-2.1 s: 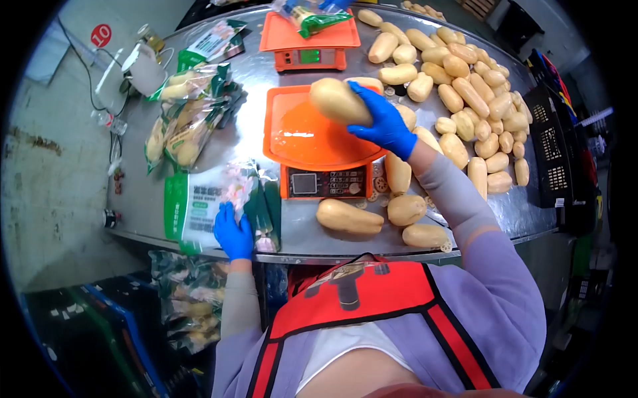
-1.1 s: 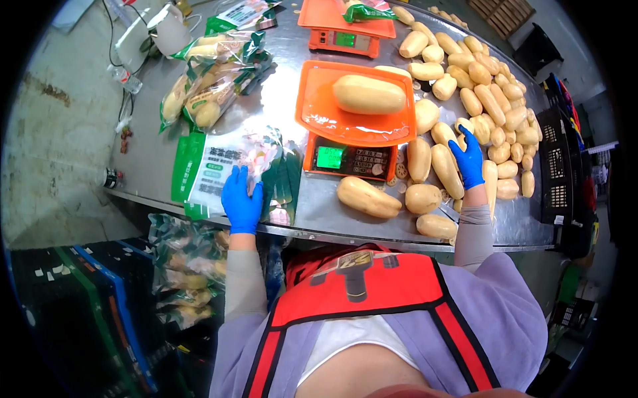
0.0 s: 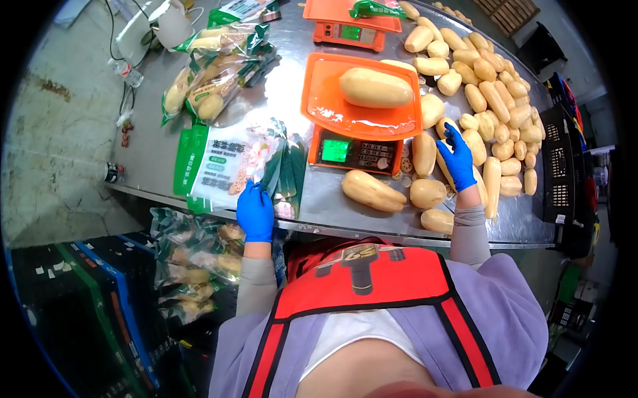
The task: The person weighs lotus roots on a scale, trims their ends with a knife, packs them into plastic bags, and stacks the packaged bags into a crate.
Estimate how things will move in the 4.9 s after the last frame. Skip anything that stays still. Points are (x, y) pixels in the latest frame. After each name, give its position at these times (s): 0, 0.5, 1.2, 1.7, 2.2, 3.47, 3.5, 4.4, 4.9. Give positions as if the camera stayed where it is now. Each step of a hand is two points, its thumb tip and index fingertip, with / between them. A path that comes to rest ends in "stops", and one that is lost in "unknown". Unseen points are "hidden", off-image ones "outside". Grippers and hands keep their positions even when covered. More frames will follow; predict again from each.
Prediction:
plump peeled lotus root: (376, 88) (376, 88) (373, 88) (314, 138) (284, 185) (282, 164) (279, 168) (252, 181) (235, 178)
green and clear printed plastic bag: (234, 164) (234, 164) (233, 161) (224, 163) (225, 162) (223, 150) (220, 152) (226, 170) (231, 177)
left hand: (264, 193)/(259, 183) (250, 186)/(248, 190) (260, 192)/(259, 192) (268, 191)/(264, 187) (238, 184)/(235, 180) (283, 187)/(278, 184) (283, 186)/(277, 184) (214, 185)/(227, 170) (236, 193)/(245, 178)
right hand: (438, 144)/(447, 125) (435, 123)/(445, 102) (400, 112)/(388, 79) (355, 133)/(328, 139) (303, 191)/(296, 170) (306, 160)/(290, 165) (303, 164)/(289, 167) (279, 180)/(270, 189) (254, 206)/(247, 183)

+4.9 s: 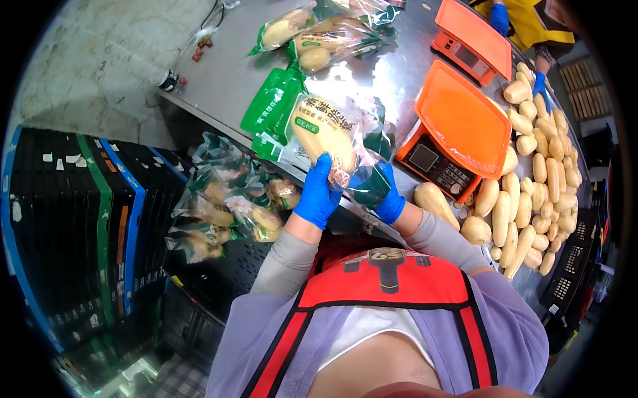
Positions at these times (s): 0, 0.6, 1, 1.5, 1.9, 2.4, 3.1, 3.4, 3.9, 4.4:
plump peeled lotus root: (323, 139) (269, 167) (196, 244) (229, 218) hidden hidden hidden hidden hidden hidden
green and clear printed plastic bag: (321, 137) (277, 169) (199, 241) (230, 213) hidden hidden hidden hidden hidden hidden
orange digital scale: (455, 132) (455, 132) (455, 132) (455, 132) (455, 132) (455, 134) (429, 98) (403, 107) (449, 126) (449, 128)
left hand: (326, 156)/(335, 145) (263, 178)/(282, 165) (190, 254)/(193, 231) (239, 226)/(238, 216) (281, 142)/(287, 138) (419, 91)/(414, 90) (412, 96)/(432, 103) (410, 97)/(428, 104) (405, 83)/(413, 86) (410, 91)/(410, 89)
right hand: (342, 177)/(345, 152) (310, 186)/(303, 181) (348, 174)/(341, 166) (368, 178)/(362, 168) (504, 180)/(508, 169) (498, 164)/(489, 155) (437, 152)/(453, 115) (408, 164)/(411, 134) (490, 157)/(490, 143) (503, 166)/(498, 157)

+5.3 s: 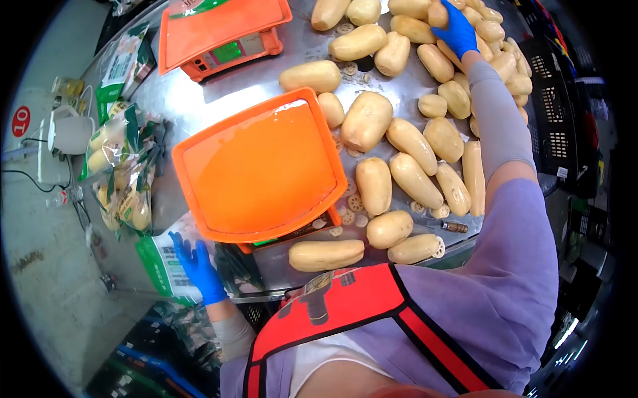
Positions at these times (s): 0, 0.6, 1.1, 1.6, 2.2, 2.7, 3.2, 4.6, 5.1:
short yellowish lotus root: (439, 14) (410, 90) (397, 89) stops
pale tapered lotus root: hidden hidden hidden hidden hidden hidden (480, 55) (260, 159) (272, 156)
long peeled lotus root: hidden hidden hidden hidden hidden hidden hidden (483, 68) (458, 51)
left hand: (200, 244)/(175, 234) (200, 243)/(177, 230) (202, 254)/(182, 240) (246, 280)/(219, 271) (286, 249)/(246, 239) (283, 245)/(246, 237) (259, 288)/(228, 285) (296, 183)/(241, 152) (291, 184)/(229, 155)
right hand: (434, 26)/(442, 1) (406, 109)/(415, 73) (451, 104)/(472, 84) (493, 65)/(512, 70) (526, 153)/(533, 138) (510, 102)/(515, 89) (473, 50)/(485, 51) (474, 69)/(477, 56) (453, 61)/(459, 47)

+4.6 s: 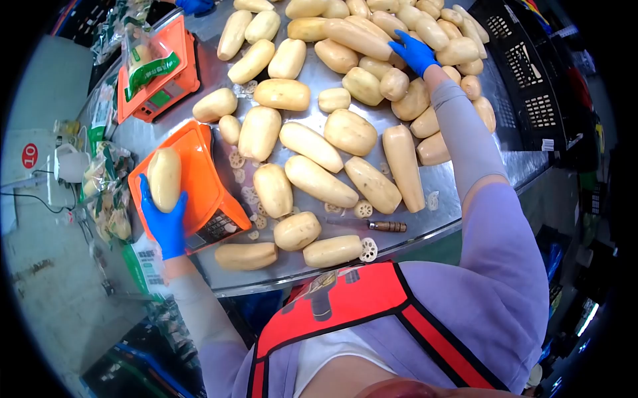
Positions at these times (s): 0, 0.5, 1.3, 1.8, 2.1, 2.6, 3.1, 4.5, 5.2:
pale tapered lotus root: (164, 179) (170, 177) (169, 191) (169, 191) (169, 191) (169, 191) (169, 191) (129, 293) (167, 295)
long peeled lotus root: (403, 42) (372, 33) (490, 35) (386, 191) (346, 135) (295, 266) (349, 186) (163, 180) (163, 180)
left hand: (182, 194)/(145, 177) (176, 195)/(133, 180) (169, 271)/(158, 265) (146, 273)/(136, 266) (143, 263)/(128, 252) (272, 281)/(254, 238) (263, 287)/(266, 275) (141, 319)/(120, 298) (146, 302)/(155, 282)
right hand: (389, 46)/(395, 32) (364, 46)/(376, 29) (454, 68)/(503, 38) (309, 299)/(395, 188) (322, 208)/(315, 132) (250, 285)/(262, 240) (327, 220)/(357, 184) (153, 287)/(135, 259) (174, 316)/(162, 285)

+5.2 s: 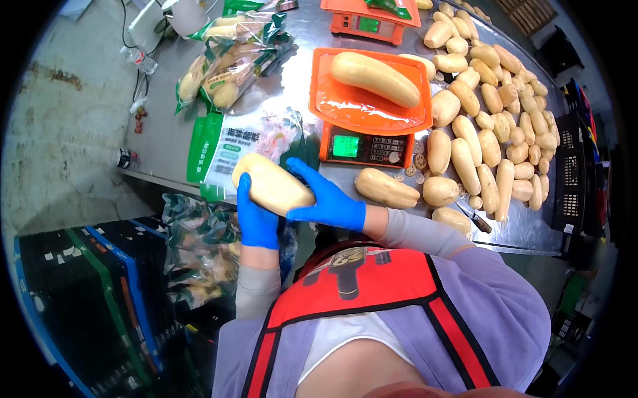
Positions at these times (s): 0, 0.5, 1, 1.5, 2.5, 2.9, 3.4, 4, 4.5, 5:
pale tapered lotus root: (273, 185) (335, 151) (309, 170) (291, 181) (255, 145) (240, 149) (216, 171) (186, 315) (191, 333) (191, 312)
green and clear printed plastic bag: (244, 147) (244, 151) (242, 153) (244, 149) (244, 138) (240, 147) (226, 170) (190, 319) (195, 336) (192, 312)
bagged lotus root: hidden hidden hidden hidden hidden hidden (232, 253) (232, 253) (232, 253) (219, 268)
left hand: (244, 175)/(264, 163) (287, 163)/(271, 155) (270, 160)/(269, 166) (266, 156)/(265, 156) (253, 153)/(260, 145) (249, 168)/(257, 161) (237, 199)/(239, 183) (198, 321)/(199, 310) (205, 337)/(202, 329) (194, 313)/(192, 310)
right hand: (291, 211)/(291, 167) (373, 153)/(340, 157) (346, 169)/(321, 173) (311, 189)/(303, 167) (290, 159)/(276, 159) (267, 190)/(257, 168) (251, 217)/(240, 195) (271, 198)/(259, 191) (260, 220)/(250, 214) (222, 267)/(209, 252)

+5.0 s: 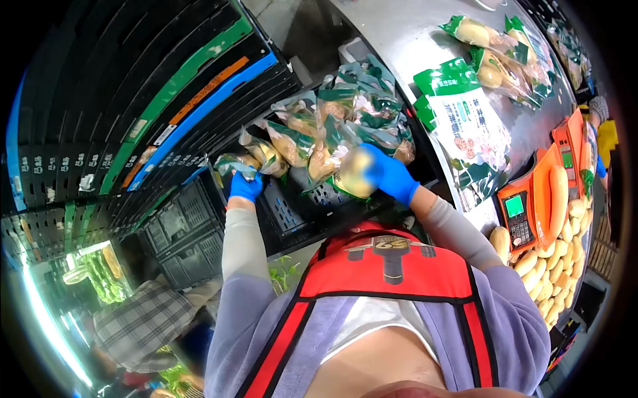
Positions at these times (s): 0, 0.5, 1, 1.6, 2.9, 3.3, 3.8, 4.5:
plump peeled lotus root: (323, 161) (319, 166) (259, 197) (247, 174) hidden hidden hidden hidden
green and clear printed plastic bag: (328, 154) (326, 156) (260, 186) (246, 169) hidden hidden hidden hidden
pale tapered lotus root: (239, 166) (242, 158) (243, 159) (226, 160) hidden hidden hidden hidden
long peeled lotus root: (558, 199) (558, 199) (558, 199) (558, 199) (558, 199) (559, 197) (552, 197) (535, 181)
green and clear printed plastic bag: (237, 166) (240, 157) (242, 158) (225, 159) hidden hidden hidden hidden
bagged lotus root: (356, 169) (340, 152) (340, 152) (340, 152) hidden hidden hidden hidden
left hand: (239, 169)/(243, 165) (240, 156)/(255, 160) (225, 156)/(239, 164) (262, 186)/(253, 187) (446, 157)/(446, 142) (483, 177)/(487, 163) (477, 164)/(472, 161) (480, 167)/(478, 159)
right hand: (364, 174)/(364, 147) (330, 179)/(338, 175) (268, 202)/(279, 196) (252, 182)/(238, 168) (559, 246)/(565, 240) (556, 222)/(571, 210) (564, 223)/(552, 206) (554, 206)/(537, 187)

